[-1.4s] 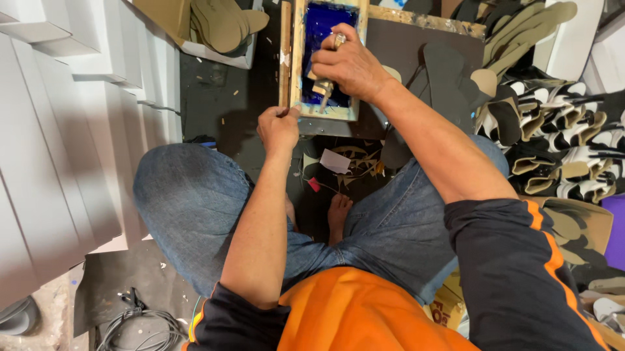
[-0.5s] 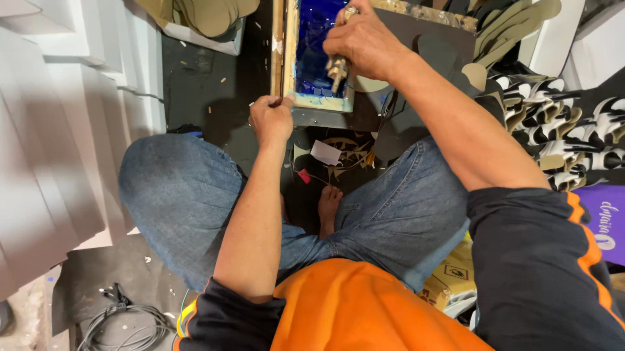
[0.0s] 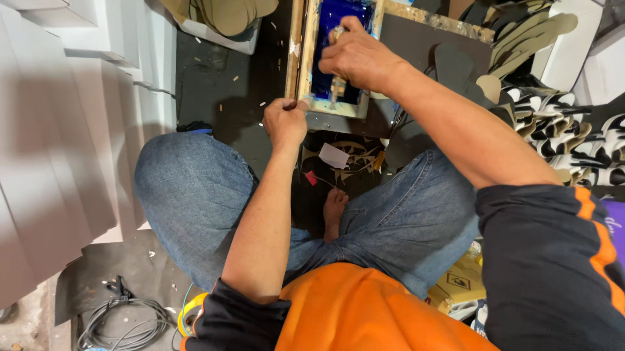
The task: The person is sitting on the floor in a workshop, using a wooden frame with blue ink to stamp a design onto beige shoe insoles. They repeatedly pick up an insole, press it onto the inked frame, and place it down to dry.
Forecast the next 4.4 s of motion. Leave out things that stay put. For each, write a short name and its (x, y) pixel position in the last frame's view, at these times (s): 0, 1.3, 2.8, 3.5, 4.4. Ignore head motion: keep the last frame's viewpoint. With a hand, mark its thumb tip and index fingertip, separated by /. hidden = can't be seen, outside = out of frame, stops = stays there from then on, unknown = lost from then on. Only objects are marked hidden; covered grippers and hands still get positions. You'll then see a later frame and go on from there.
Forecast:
wooden screen printing frame with blue ink: (340, 54) (357, 54) (342, 44) (354, 46) (358, 61)
small wooden squeegee: (338, 70) (343, 34) stops
beige insole: (379, 94) (393, 98) (560, 71) hidden hidden
left hand: (306, 100)/(301, 108) (311, 71)/(305, 83) (297, 95)/(296, 100) (307, 76)/(303, 84) (314, 68)/(310, 79)
right hand: (344, 60)/(340, 76) (370, 95)/(390, 55) (537, 42)/(536, 37) unknown

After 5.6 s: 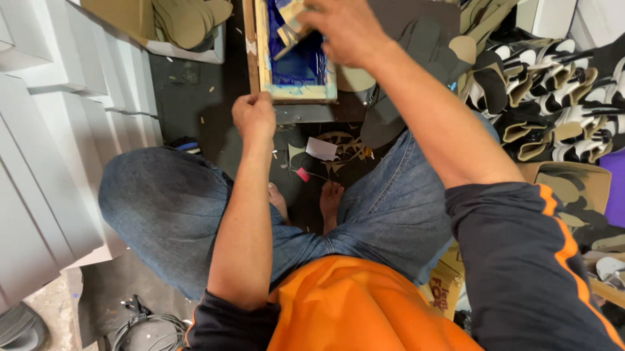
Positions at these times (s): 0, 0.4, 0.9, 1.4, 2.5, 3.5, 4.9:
wooden screen printing frame with blue ink: (296, 44) (296, 40) (294, 42) (292, 46) (295, 45) (298, 25) (299, 30)
small wooden squeegee: (294, 23) (292, 21) (311, 51) (301, 61) (290, 35) (299, 23) (299, 23)
left hand: (264, 95)/(267, 100) (265, 96)/(268, 103) (267, 99)/(270, 106) (270, 98)/(267, 101) (270, 99)/(269, 104) (263, 74)/(261, 82) (262, 81)/(264, 90)
right hand: (323, 41)/(296, 17) (308, 23)/(284, 15) (318, 41)/(300, 49) (301, 47)/(300, 58) (299, 47)/(288, 12) (353, 62)/(358, 60) (437, 73)/(437, 56)

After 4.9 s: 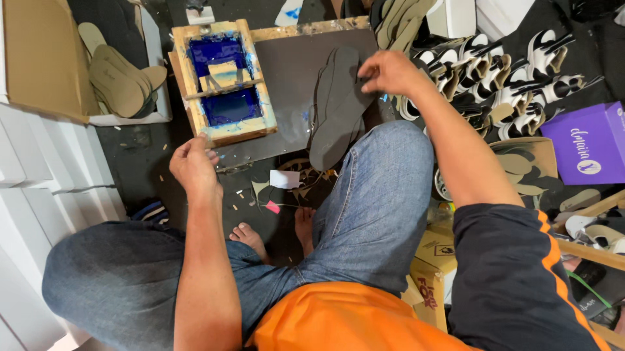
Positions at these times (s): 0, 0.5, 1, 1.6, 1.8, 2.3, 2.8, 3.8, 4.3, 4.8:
wooden screen printing frame with blue ink: (225, 83) (223, 82) (223, 81) (223, 93) (228, 106) (227, 108) (228, 105) (220, 90) stops
small wooden squeegee: (225, 80) (225, 80) (225, 80) (225, 80) hidden hidden hidden (228, 103) (229, 108) (240, 104)
beige insole: (337, 105) (337, 105) (336, 98) (304, 89) (291, 95) (288, 99) (281, 109) stops
left hand: (200, 134)/(204, 142) (198, 132)/(201, 139) (204, 132)/(203, 137) (192, 127)/(196, 131) (191, 126)/(196, 128) (190, 125)/(194, 128) (200, 134)/(202, 135) (212, 146)/(209, 144) (213, 149)/(211, 144) (212, 147)/(217, 152)
right hand: (363, 93)/(359, 78) (333, 131)/(335, 111) (318, 157)/(327, 154) (335, 76)/(331, 79) (309, 85)/(310, 88) (303, 89)/(304, 91) (314, 71)/(318, 79) (223, 91)/(219, 100) (229, 108)/(228, 118) (240, 105)/(237, 112)

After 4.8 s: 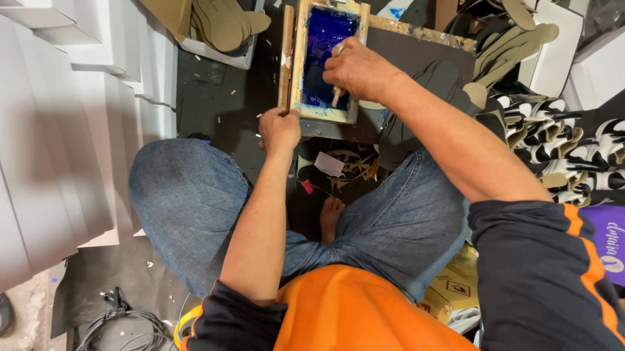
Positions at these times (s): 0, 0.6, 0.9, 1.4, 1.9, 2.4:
wooden screen printing frame with blue ink: (327, 59) (332, 59) (334, 55) (338, 53) stops
small wooden squeegee: (338, 78) (325, 52) (335, 48) stops
beige insole: (370, 103) (370, 103) (370, 103) (388, 91) (446, 66) (532, 54)
left hand: (297, 108)/(298, 115) (298, 105)/(295, 112) (301, 96)/(295, 106) stops
right hand: (338, 79)/(332, 84) (334, 74)/(328, 43) (381, 62)/(392, 44) (395, 90)/(399, 87) (465, 88)/(466, 83) (569, 34)/(559, 27)

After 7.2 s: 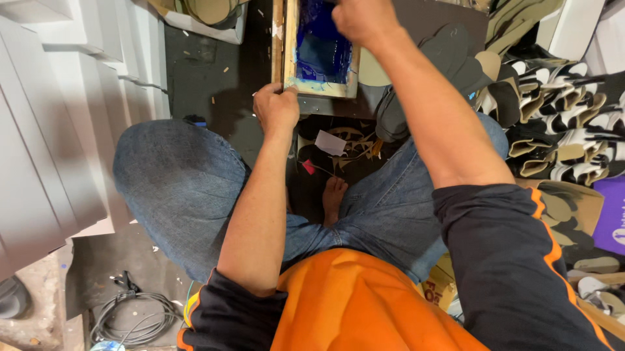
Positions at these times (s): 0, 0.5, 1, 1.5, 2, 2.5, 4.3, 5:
wooden screen printing frame with blue ink: (322, 41) (320, 46) (321, 42) (318, 47) (318, 36) (324, 31) (329, 19) (328, 20)
small wooden squeegee: hidden (317, 28) (319, 54) (341, 60) (318, 6) (329, 12) stops
left hand: (294, 89)/(295, 94) (294, 88)/(291, 89) (292, 90)/(287, 101) (293, 90)/(290, 102) (292, 92)/(289, 96) (292, 72)/(286, 80) stops

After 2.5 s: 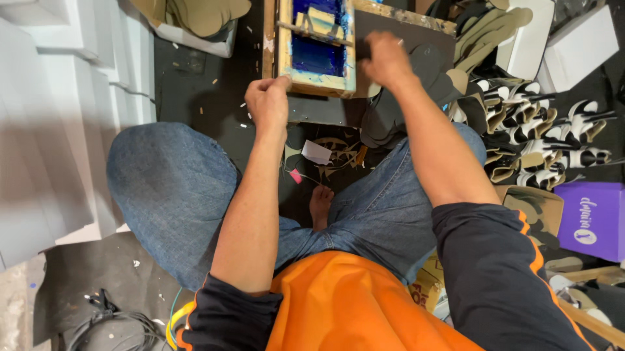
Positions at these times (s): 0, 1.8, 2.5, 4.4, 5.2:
wooden screen printing frame with blue ink: (316, 41) (320, 32) (319, 32) (332, 83) (332, 88)
left hand: (287, 78)/(280, 86) (284, 83)/(276, 88) (285, 80)/(278, 86) (294, 70)/(289, 74) (289, 74)/(285, 80)

